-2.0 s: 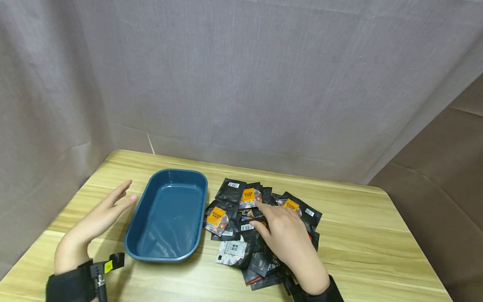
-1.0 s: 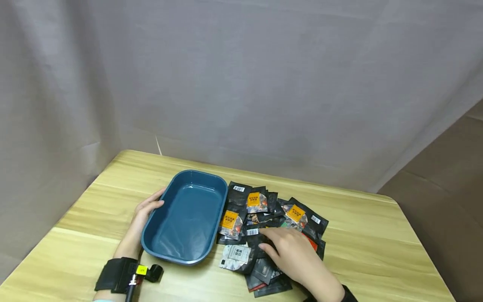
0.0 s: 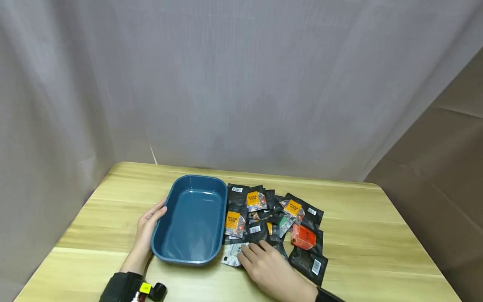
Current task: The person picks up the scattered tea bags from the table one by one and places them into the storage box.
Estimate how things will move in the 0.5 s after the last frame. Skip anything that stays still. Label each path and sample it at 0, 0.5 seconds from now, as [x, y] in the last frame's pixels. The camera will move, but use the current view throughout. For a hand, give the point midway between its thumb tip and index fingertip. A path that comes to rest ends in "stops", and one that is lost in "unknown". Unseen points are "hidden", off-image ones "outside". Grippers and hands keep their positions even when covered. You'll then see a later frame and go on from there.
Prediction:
white-and-black tea bag: [235, 255] [245, 240]
right hand: [249, 259] [264, 239]

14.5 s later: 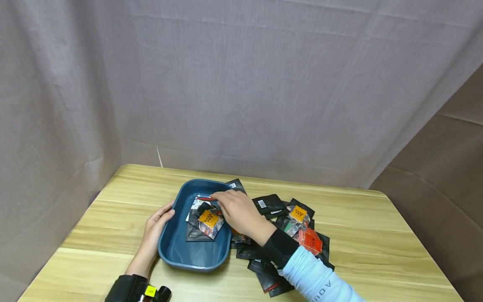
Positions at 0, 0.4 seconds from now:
red-label tea bag: [208, 199] [206, 210]

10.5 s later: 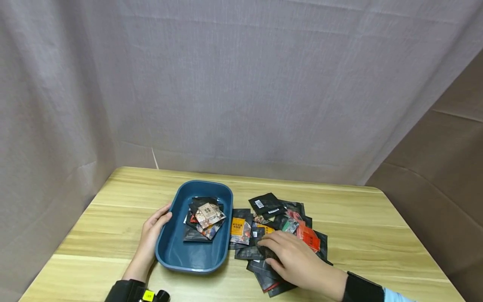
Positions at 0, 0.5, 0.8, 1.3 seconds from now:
black tea bag with printed text: [261, 266] [267, 266] [268, 263] [278, 256]
right hand: [269, 252] [273, 264] [274, 262] [278, 254]

